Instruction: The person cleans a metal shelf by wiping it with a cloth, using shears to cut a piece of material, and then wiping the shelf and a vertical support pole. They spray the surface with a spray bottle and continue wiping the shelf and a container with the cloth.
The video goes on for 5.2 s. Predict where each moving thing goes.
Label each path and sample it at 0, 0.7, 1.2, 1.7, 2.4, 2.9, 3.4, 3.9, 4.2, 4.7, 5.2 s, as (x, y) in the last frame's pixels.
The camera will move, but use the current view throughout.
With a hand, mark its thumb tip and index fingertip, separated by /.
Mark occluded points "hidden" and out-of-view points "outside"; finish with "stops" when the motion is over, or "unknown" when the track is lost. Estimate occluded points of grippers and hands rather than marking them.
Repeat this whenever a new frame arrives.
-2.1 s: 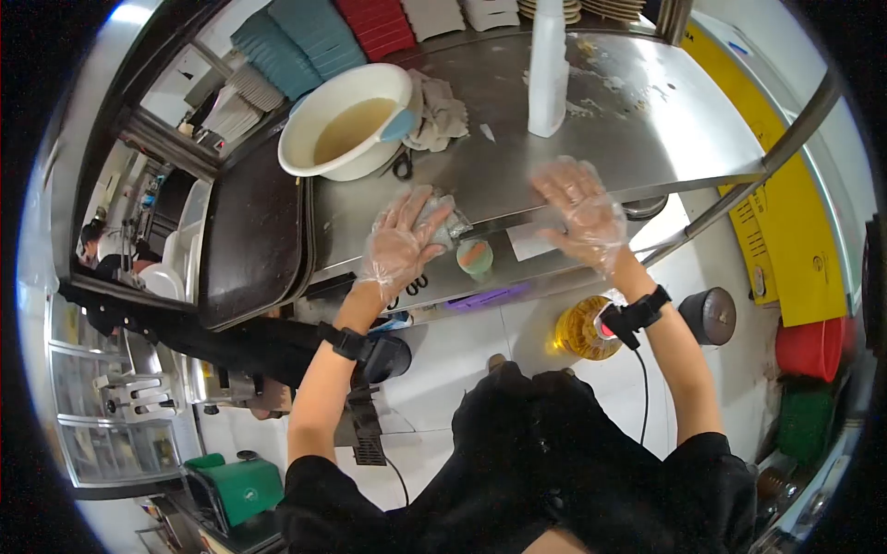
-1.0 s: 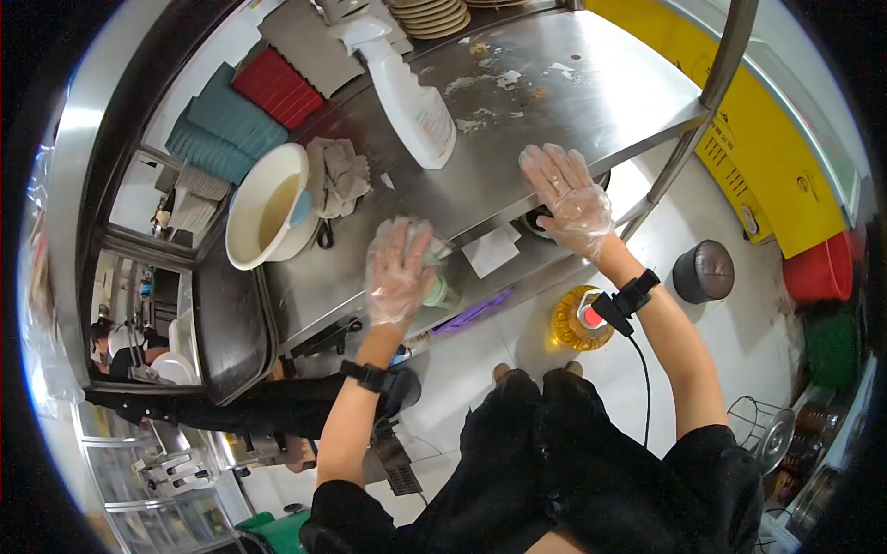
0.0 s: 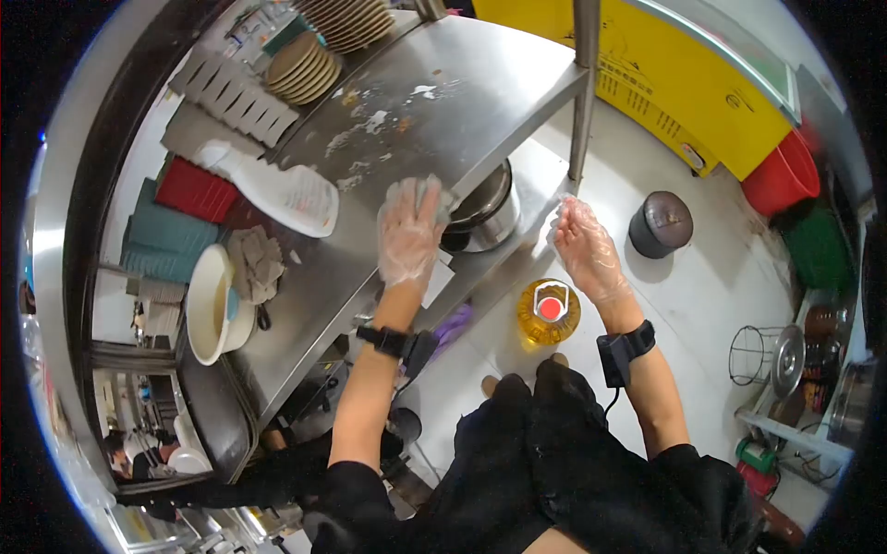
small grey-green cloth: (421, 202) (356, 275) (446, 181) (352, 279) (474, 156) (391, 234) (468, 154) (417, 200) (369, 253) (487, 142) (555, 79)
left hand: (437, 226)/(433, 182) (377, 288)/(365, 245) (464, 200)/(461, 156) (374, 294)/(362, 254) (486, 167)/(488, 131) (416, 243)/(407, 204) (489, 161)/(484, 125) (444, 211)/(434, 173) (400, 262)/(382, 222) (505, 153)/(504, 111) (567, 85)/(567, 61)
right hand: (577, 205)/(566, 201) (543, 180)/(533, 172) (525, 196)/(517, 188) (416, 297)/(385, 274) (523, 187)/(499, 149) (450, 250)/(413, 218) (518, 167)/(493, 136) (474, 219)/(437, 195) (419, 259)/(392, 233) (567, 173)/(541, 135) (666, 187)/(659, 157)

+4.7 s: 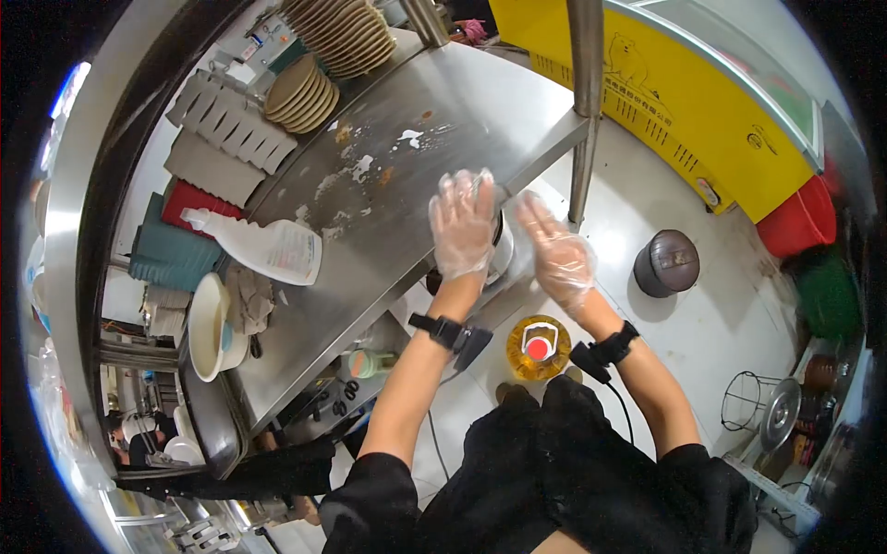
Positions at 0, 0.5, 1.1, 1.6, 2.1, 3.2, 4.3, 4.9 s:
small grey-green cloth: (471, 198) (555, 123) (446, 222) (342, 238) stops
large beige rag: (249, 299) (249, 299) (249, 299) (240, 290) (257, 295) (494, 265) (472, 259) (522, 103)
left hand: (485, 215)/(484, 173) (565, 134)/(567, 106) (454, 249)/(450, 203) (255, 305)/(252, 309) (259, 300)/(251, 302) (427, 333)/(418, 294) (369, 277)/(359, 253) (354, 280)/(343, 262)
right hand: (545, 244)/(519, 205) (656, 263)/(651, 231) (587, 263)/(569, 233) (383, 262)/(356, 245) (343, 311)/(318, 295) (492, 263)/(500, 236) (437, 285)/(451, 265) (512, 129)/(537, 95)

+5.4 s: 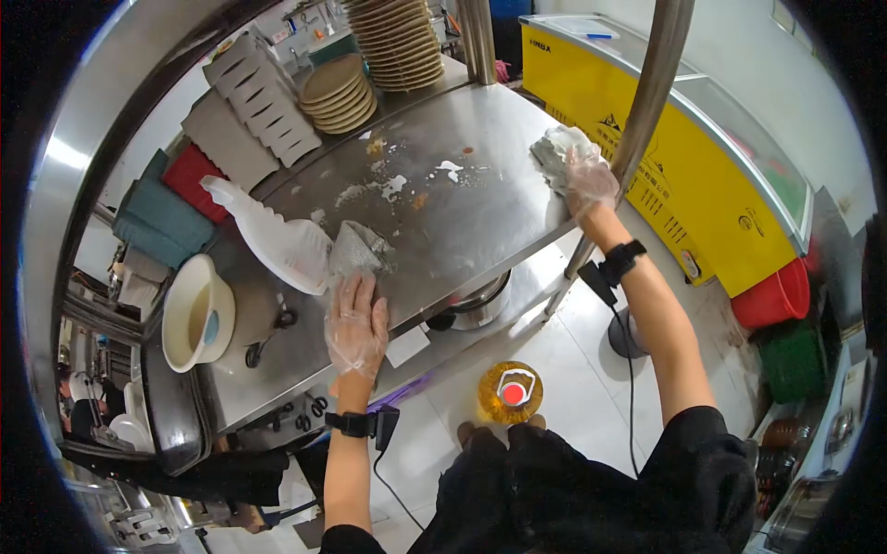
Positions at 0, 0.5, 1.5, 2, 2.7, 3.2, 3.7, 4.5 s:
large beige rag: (563, 157) (487, 144) (462, 106) (466, 151) (482, 205) (482, 205) (482, 205) (453, 201)
white spray bottle: (284, 245) (284, 245) (284, 245) (284, 245) (284, 245) (303, 226) (432, 85) (466, 105)
left hand: (380, 302)/(370, 280) (380, 301)/(371, 279) (381, 306)/(372, 283) (379, 300)/(371, 280) (343, 326)/(337, 308) (289, 345)/(283, 329) (299, 340)/(289, 323) (287, 343)/(279, 328)
right hand: (574, 169)/(575, 147) (486, 165)/(487, 139) (464, 116)/(466, 103) (494, 171)/(472, 149) (328, 276)/(329, 197) (262, 198)/(285, 181) (406, 48)/(444, 21) (467, 229)/(468, 190)

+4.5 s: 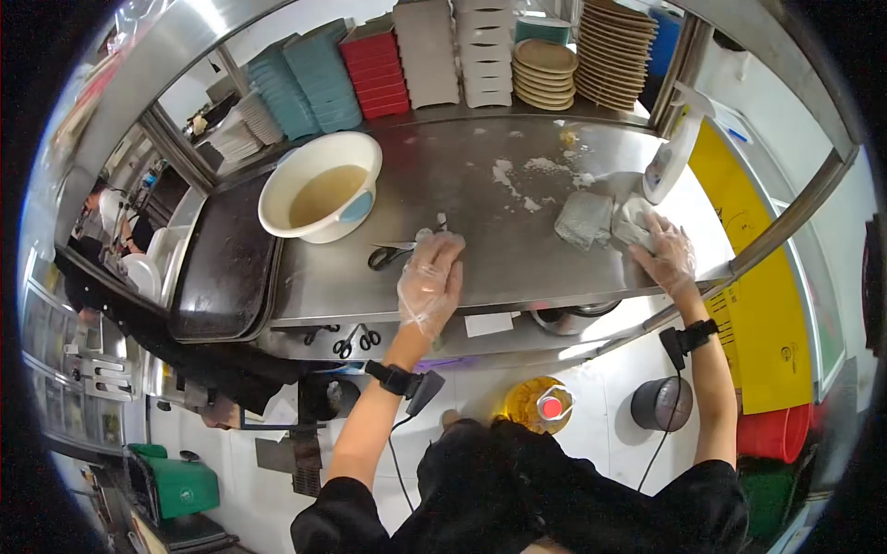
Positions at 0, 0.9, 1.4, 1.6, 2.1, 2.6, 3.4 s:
small grey-green cloth: (583, 217) (571, 213) (494, 245) (481, 243) (435, 213) (440, 184) (394, 220)
large beige rag: (636, 222) (685, 244) stops
black-handled shears: (398, 251) (405, 257) (347, 266) stops
left hand: (453, 265)/(457, 246) (362, 283)/(358, 275) (309, 286)/(306, 281) (335, 285)/(333, 272) (402, 262)/(408, 243) (397, 263)/(405, 247) (395, 271)/(396, 238)
right hand: (640, 249)/(650, 220) (572, 238)/(574, 197) (522, 259)/(491, 232) (510, 255)/(479, 236) (461, 218)/(438, 209) (463, 192)/(445, 181) (440, 208)/(405, 212)

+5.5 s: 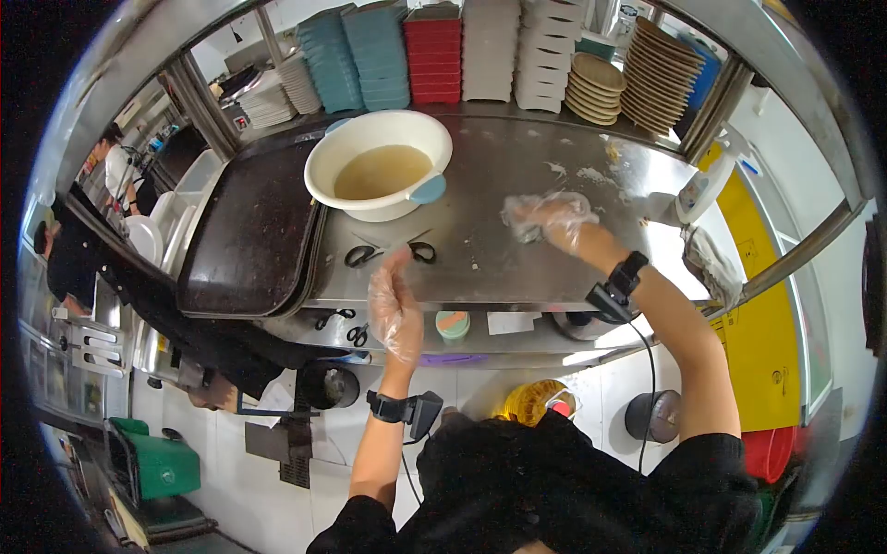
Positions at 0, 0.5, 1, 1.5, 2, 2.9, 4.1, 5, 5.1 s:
small grey-green cloth: (525, 217) (530, 231) (518, 221) (520, 219) (519, 227) (473, 269) (484, 199) (589, 267) (601, 247)
left hand: (401, 285)/(403, 254) (397, 286)/(405, 261) (415, 276)/(420, 251) (479, 231)/(474, 207) (497, 227)/(481, 214) (471, 297)/(490, 265) (472, 215)/(489, 202) (570, 287)/(597, 267) (584, 260)/(610, 245)
right hand: (514, 213)/(523, 217) (539, 228)/(528, 219) (537, 222)/(522, 202) (536, 228)/(533, 207) (544, 243)/(524, 228) (645, 239)/(636, 228) (629, 246)/(631, 230) (673, 249)/(676, 236) (671, 250)/(673, 236)

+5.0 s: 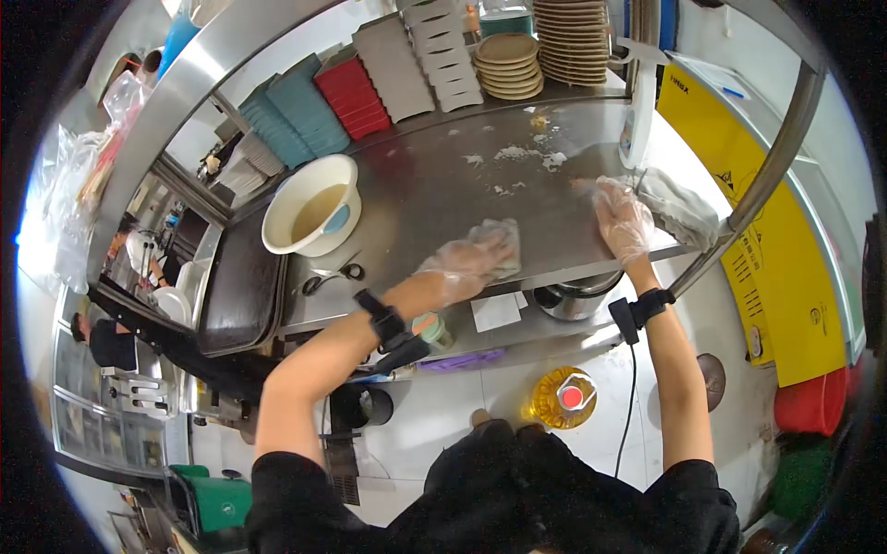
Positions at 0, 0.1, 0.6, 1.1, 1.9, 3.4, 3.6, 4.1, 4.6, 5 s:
small grey-green cloth: (498, 247) (513, 222) (503, 196) (478, 168) (565, 212) (558, 190) (496, 140) (539, 123) (550, 136) (482, 130)
left hand: (481, 271)/(507, 244) (496, 241)/(526, 217) (483, 214)/(513, 200) (464, 180)/(486, 168) (538, 214)/(581, 204) (531, 192)/(566, 184) (487, 161)/(501, 151) (536, 126)/(540, 130) (541, 141)/(552, 139) (483, 139)/(491, 129)

